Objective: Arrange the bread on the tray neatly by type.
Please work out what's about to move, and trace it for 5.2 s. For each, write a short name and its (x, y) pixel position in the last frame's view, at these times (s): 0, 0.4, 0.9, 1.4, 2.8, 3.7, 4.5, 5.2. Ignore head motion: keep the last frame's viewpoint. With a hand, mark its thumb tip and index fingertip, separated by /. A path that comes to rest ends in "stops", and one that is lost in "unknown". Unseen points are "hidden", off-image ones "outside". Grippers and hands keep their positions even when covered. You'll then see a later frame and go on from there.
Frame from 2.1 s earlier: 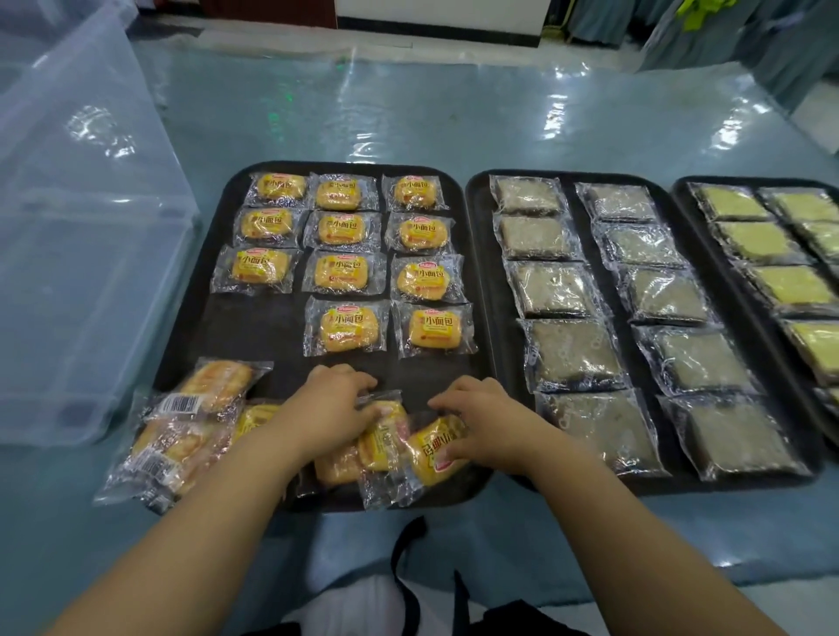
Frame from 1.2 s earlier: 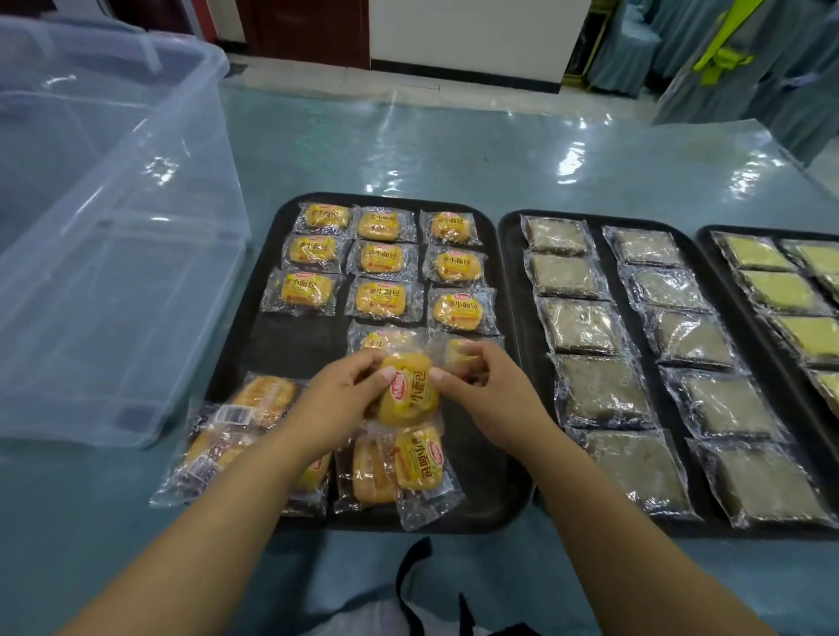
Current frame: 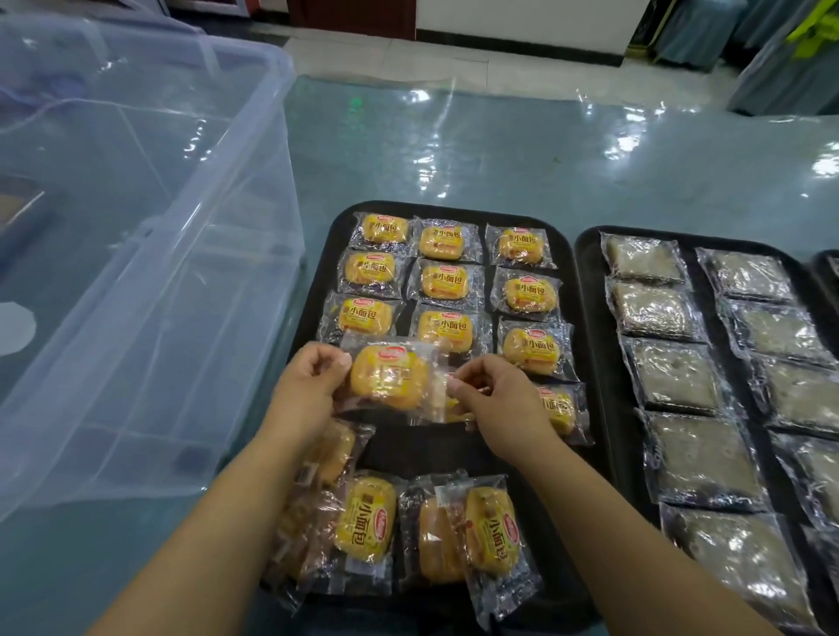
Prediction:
wrapped yellow mini bread: (389, 376) (354, 383) (366, 385) (357, 386) stops
wrapped yellow mini bread: (492, 528) (492, 528) (492, 528) (488, 528) hidden hidden hidden (542, 489)
wrapped yellow mini bread: (440, 539) (440, 539) (440, 539) (440, 539) (482, 468) (454, 481) (441, 458) (441, 464)
wrapped yellow mini bread: (330, 451) (330, 451) (330, 451) (330, 451) (330, 451) (330, 451) (329, 449) (304, 468)
left hand: (344, 356)/(350, 366) (314, 353)/(317, 359) (375, 392)/(369, 374) (455, 507)/(458, 469) (496, 504)/(490, 470) (411, 471)/(415, 479) (345, 471)/(339, 443) (327, 496)/(314, 464)
right hand: (449, 378)/(454, 379) (453, 383)/(460, 383) (486, 438)/(490, 433) (491, 552)/(511, 526) (509, 463)/(493, 494) (509, 503)/(513, 481) (478, 454)/(483, 434) (393, 496)/(401, 461)

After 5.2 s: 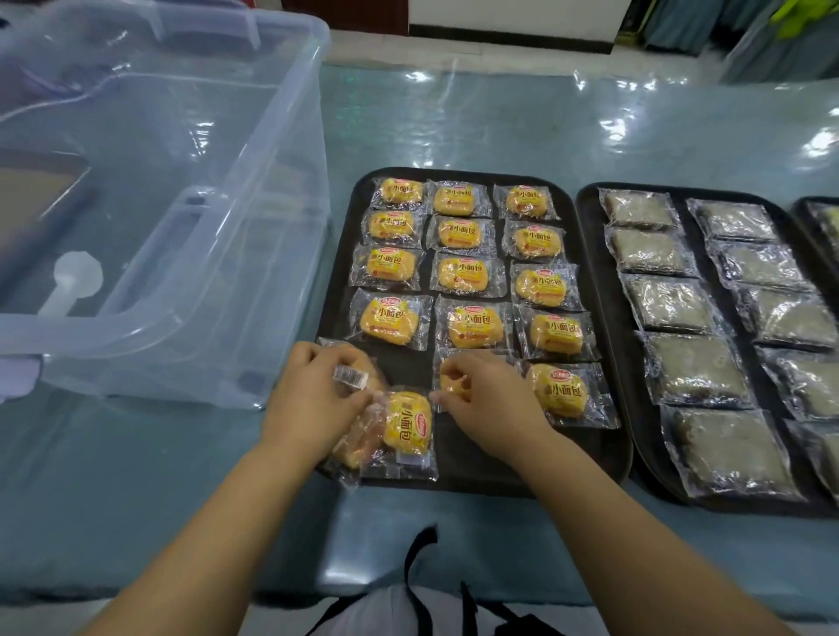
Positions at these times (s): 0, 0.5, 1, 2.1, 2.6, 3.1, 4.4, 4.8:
wrapped yellow mini bread: (354, 372) (407, 387) (459, 438) (586, 477) (566, 463) stops
wrapped yellow mini bread: (408, 424) (408, 424) (408, 424) (408, 424) (409, 428) (415, 435) (461, 448) (461, 448)
wrapped yellow mini bread: (359, 437) (359, 437) (359, 437) (359, 437) (359, 437) (359, 437) (365, 428) (365, 409)
left hand: (377, 391)/(366, 361) (389, 368)/(382, 342) (432, 413)/(435, 392) (399, 416)/(394, 401) (396, 445)/(383, 397) (380, 422)/(383, 417) (374, 435)/(343, 392) (374, 412)/(345, 365)
right hand: (433, 387)/(437, 363) (448, 375)/(436, 375) (501, 410)/(496, 415) (545, 421)/(563, 420) (437, 452)/(452, 440) (422, 463)/(432, 439) (481, 405)/(497, 381) (425, 421)/(423, 373)

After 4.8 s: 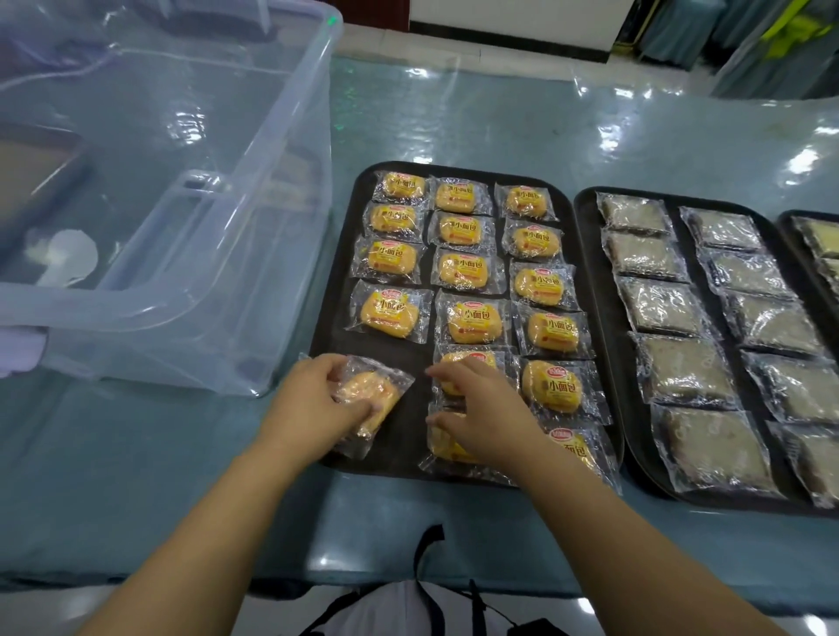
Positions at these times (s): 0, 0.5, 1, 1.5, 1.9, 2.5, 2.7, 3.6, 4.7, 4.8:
wrapped yellow mini bread: (368, 397) (405, 372) (400, 384) (424, 379) (414, 344) (372, 357) stops
wrapped yellow mini bread: (337, 401) (337, 401) (337, 401) (338, 400) (328, 401) (318, 402) (328, 406) (371, 405) (373, 424) (373, 426)
left hand: (375, 402)/(347, 355) (368, 340)/(379, 375) (370, 344)/(375, 375) (351, 374)/(340, 361) (333, 430)/(305, 368) (313, 427)/(300, 367) (327, 417)/(317, 370) (342, 385)/(347, 386) (342, 402)/(333, 381) (342, 403)/(333, 383)
right hand: (426, 412)/(424, 365) (430, 356)/(426, 360) (432, 398)/(429, 367) (440, 350)/(443, 354) (439, 338)/(445, 342) (392, 363)/(412, 354) (395, 351)/(408, 352) (407, 403)/(401, 385) (408, 418)/(420, 435) (408, 418)/(423, 435)

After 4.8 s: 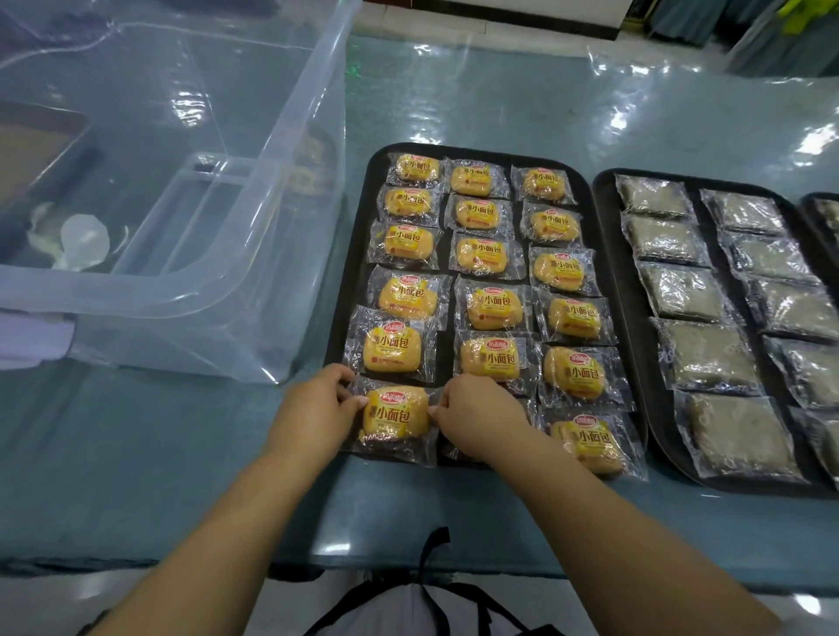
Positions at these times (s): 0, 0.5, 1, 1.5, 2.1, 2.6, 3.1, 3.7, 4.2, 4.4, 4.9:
wrapped yellow mini bread: (587, 445) (587, 445) (587, 445) (587, 445) (587, 445) (587, 445) (587, 445) (585, 444) (571, 443) stops
wrapped yellow mini bread: (396, 413) (391, 416) (391, 416) (391, 416) (393, 413) (398, 406) (376, 394) stops
left hand: (364, 390)/(354, 371) (370, 372)/(362, 352) (394, 338)/(388, 311) (395, 340)/(389, 316) (399, 438)/(389, 375) (427, 412)/(414, 367) (479, 418)/(482, 354) (513, 396)/(508, 353) (520, 356)/(510, 315) (530, 336)/(513, 292) (521, 288)/(512, 264)
right hand: (431, 405)/(447, 422) (429, 378)/(444, 383) (418, 312)/(413, 286) (409, 299)/(400, 278) (409, 421)/(412, 345) (461, 416)/(469, 337) (491, 431)/(509, 351) (568, 457)/(567, 364) (559, 367)/(577, 304) (542, 341)/(558, 293) (561, 286)/(568, 258)

